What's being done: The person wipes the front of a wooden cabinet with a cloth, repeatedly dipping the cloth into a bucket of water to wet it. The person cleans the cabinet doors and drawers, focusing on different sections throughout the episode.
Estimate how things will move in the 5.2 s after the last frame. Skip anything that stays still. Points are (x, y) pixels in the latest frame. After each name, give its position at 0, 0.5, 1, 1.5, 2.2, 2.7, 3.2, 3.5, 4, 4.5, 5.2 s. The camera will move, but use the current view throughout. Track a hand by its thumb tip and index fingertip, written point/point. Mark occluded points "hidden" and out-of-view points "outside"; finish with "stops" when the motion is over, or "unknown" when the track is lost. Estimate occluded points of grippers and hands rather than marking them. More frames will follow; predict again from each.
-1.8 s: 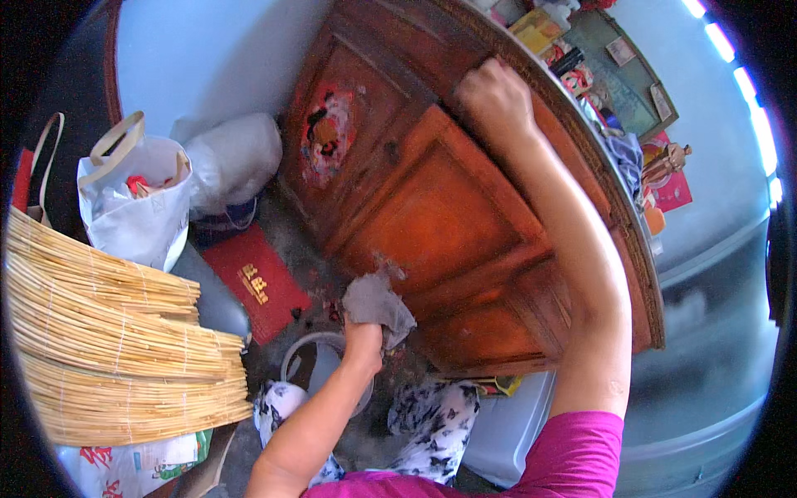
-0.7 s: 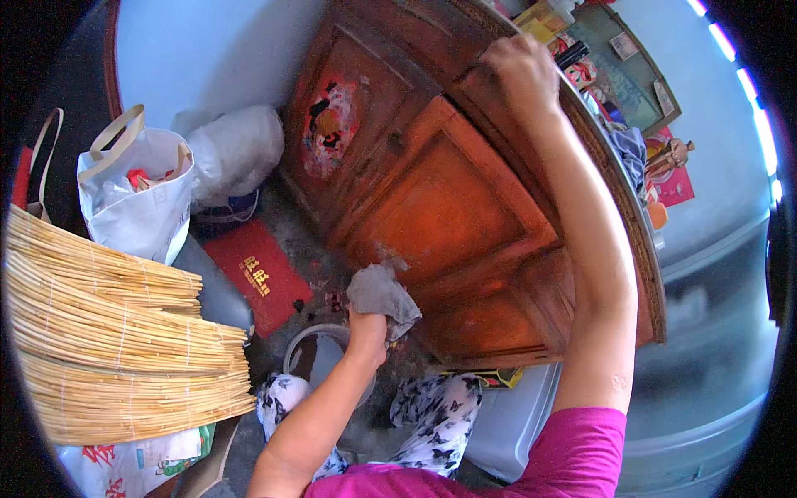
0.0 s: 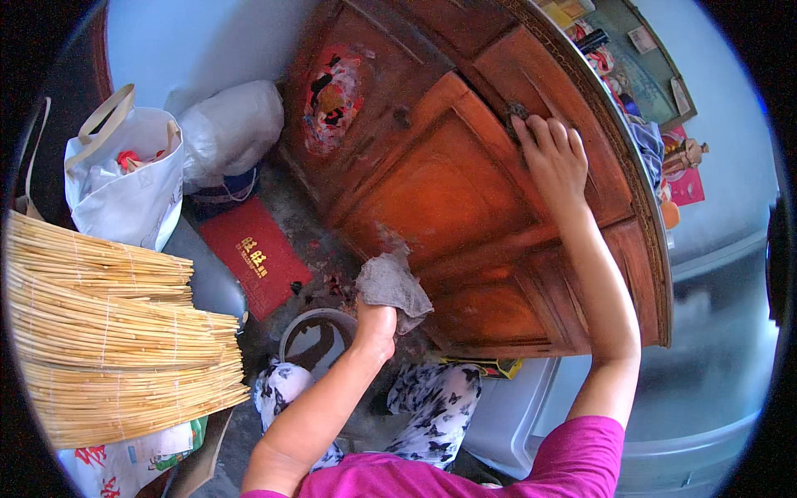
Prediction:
gray cleaning cloth: (394, 288) (392, 287) (389, 284) (393, 288) (384, 264) (414, 14) (533, 161) (562, 218) (590, 180) (567, 205) (486, 232)
steel wool scrubber: (518, 117) (505, 108) (458, 73) (564, 192) (558, 188) (451, 339) (470, 348) (464, 335) (466, 338) (475, 337) (459, 328)
left hand: (382, 267)/(397, 266) (384, 266)/(394, 262) (385, 261)/(396, 257) (386, 266)/(398, 263) (375, 248)/(377, 237) (434, 6)/outside (526, 180)/(541, 152) (562, 237)/(570, 222) (584, 194)/(603, 184) (555, 203)/(581, 193) (471, 234)/(497, 208)
right hand: (528, 139)/(515, 115) (523, 132)/(507, 107) (478, 78)/(466, 61) (573, 212)/(566, 188) (563, 210)/(557, 189) (450, 343)/(458, 334) (467, 353)/(479, 343) (465, 336)/(473, 325) (465, 340)/(477, 328) (474, 338)/(483, 327) (470, 322)/(454, 312)

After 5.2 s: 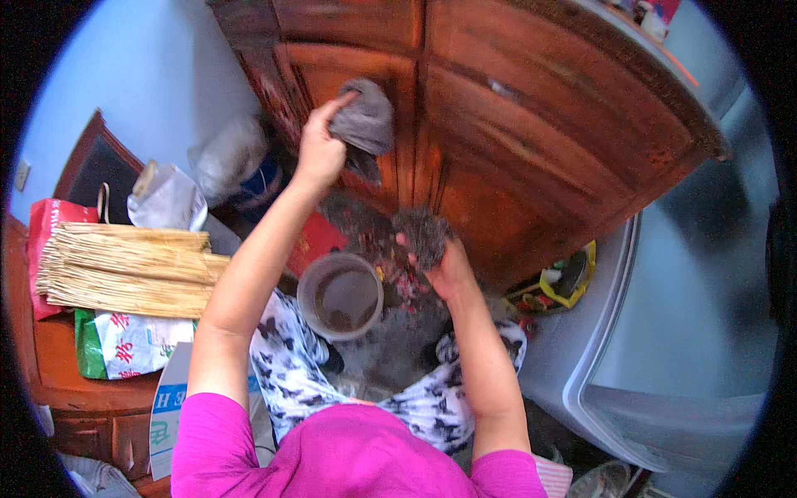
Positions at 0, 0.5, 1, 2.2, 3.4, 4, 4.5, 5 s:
gray cleaning cloth: (365, 122) (314, 195) (292, 187) (295, 184) (292, 183) (285, 183) stops
steel wool scrubber: (421, 234) (377, 289) (383, 300) hidden hidden hidden hidden (360, 302)
left hand: (348, 130)/(357, 98) (304, 187)/(308, 173) (284, 183)/(289, 169) (285, 179)/(287, 167) (282, 175)/(288, 164) (277, 174)/(281, 166) stops
right hand: (430, 225)/(411, 218) (363, 278)/(372, 288) (359, 315)/(359, 305) (373, 323)/(375, 309) (353, 330)/(348, 320) (348, 310)/(350, 313) (355, 299)/(359, 300) (342, 304)/(345, 286)

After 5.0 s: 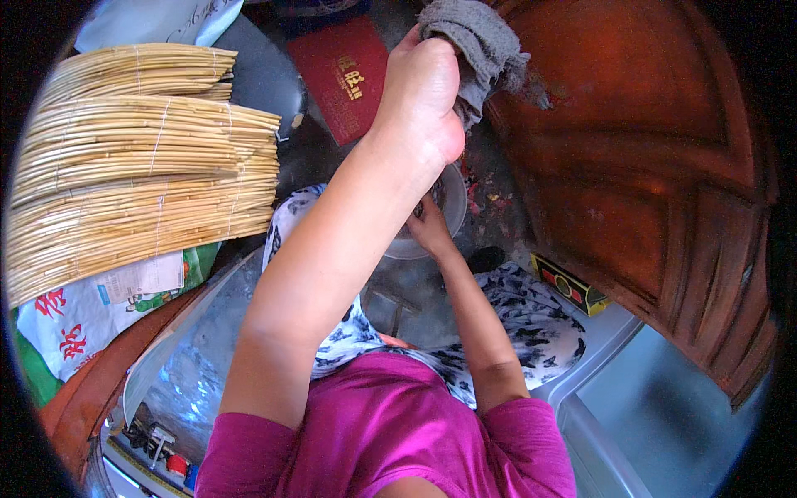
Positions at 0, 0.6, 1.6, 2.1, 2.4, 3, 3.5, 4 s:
gray cleaning cloth: (478, 47) (479, 46) (469, 49) (466, 70) (470, 72) (481, 83) stops
steel wool scrubber: (420, 210) (428, 194) (407, 206) (620, 191) hidden hidden hidden hidden
left hand: (466, 18)/(489, 15) (471, 21)/(494, 18) (462, 46)/(479, 26) (460, 46)/(478, 39) (458, 46)/(475, 42) (472, 58)/(488, 52) (477, 59)/(498, 55) (480, 59)/(495, 51)
right hand: (396, 206)/(404, 179) (399, 197)/(422, 174) (398, 217)/(406, 203) (600, 206)/(635, 185) unknown

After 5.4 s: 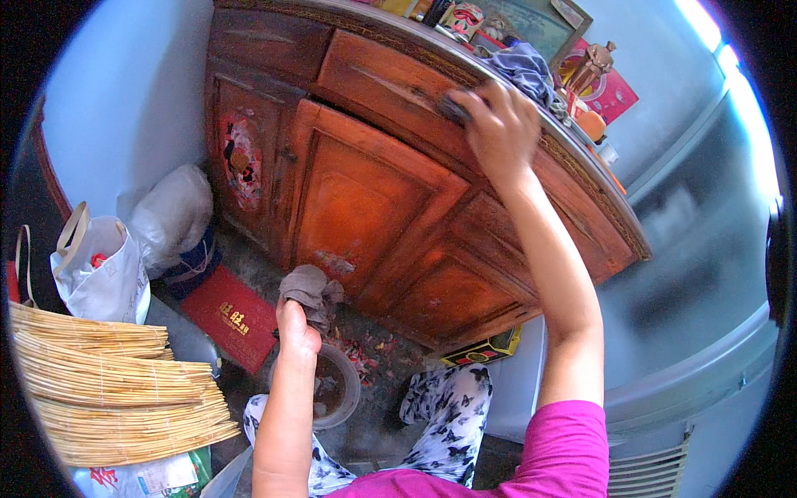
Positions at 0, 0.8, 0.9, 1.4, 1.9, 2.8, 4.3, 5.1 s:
steel wool scrubber: (453, 108) (492, 147) (504, 149) (497, 130) (506, 143) (483, 169) (455, 154) (484, 152)
right hand: (474, 109)/(457, 97) (510, 160)/(498, 141) (520, 161)/(509, 140) (508, 137)/(507, 120) (508, 153)/(516, 143) (484, 173)/(495, 171) (469, 158)/(461, 145) (501, 163)/(492, 151)

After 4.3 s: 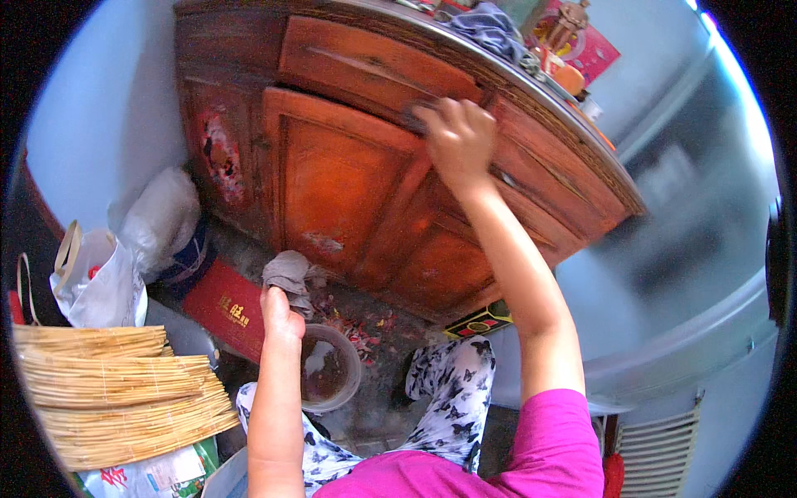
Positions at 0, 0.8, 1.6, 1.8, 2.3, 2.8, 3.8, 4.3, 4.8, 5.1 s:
gray cleaning cloth: (290, 276) (294, 277) (296, 278) (289, 276) (304, 277) (311, 281) (300, 278) (298, 278) stops
steel wool scrubber: (417, 120) (447, 114) (454, 124) (442, 77) (397, 54) (368, 48) (344, 36) (285, 34) (283, 64) (285, 49)
left hand: (281, 266)/(287, 255) (280, 267)/(287, 256) (282, 268)/(289, 256) (280, 268)/(290, 257) (295, 271)/(299, 259) (300, 276)/(306, 261) (294, 272)/(294, 259) (291, 272)/(291, 259) stops
right hand: (433, 122)/(422, 110) (467, 124)/(454, 112) (474, 130)/(458, 116) (465, 94)/(447, 75) (424, 57)/(402, 40) (382, 43)/(368, 34) (363, 32)/(346, 22) (297, 33)/(291, 29) (293, 51)/(291, 48) (300, 42)/(289, 37)

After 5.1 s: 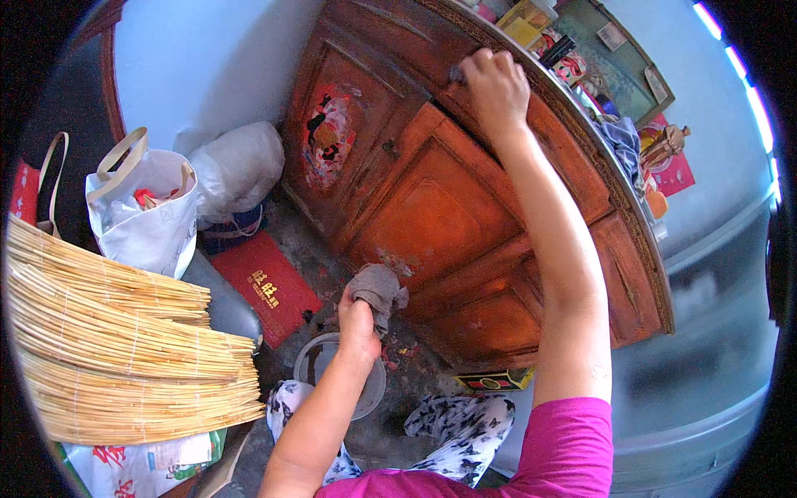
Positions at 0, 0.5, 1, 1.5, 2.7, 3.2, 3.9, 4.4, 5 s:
gray cleaning cloth: (377, 291) (363, 274) (416, 48) (541, 223) (498, 80) (501, 178) (513, 120) (491, 80) (558, 175)
steel wool scrubber: (458, 73) (499, 171) (433, 327) (436, 339) (440, 339) (430, 336) (443, 350) (438, 342) (434, 342)
left hand: (373, 283)/(373, 269) (358, 262)/(361, 258) (448, 66)/(436, 65) (531, 234)/(547, 210) (511, 101)/(492, 74) (492, 185)/(503, 172) (510, 131)/(504, 109) (493, 89)/(483, 75) (549, 203)/(567, 193)
right hand: (474, 75)/(467, 64) (508, 190)/(503, 168) (432, 328)/(435, 319) (429, 338)/(431, 331) (433, 339)/(434, 330) (425, 337)/(427, 328) (440, 350)/(441, 342) (437, 342)/(438, 334) (430, 345)/(431, 336)

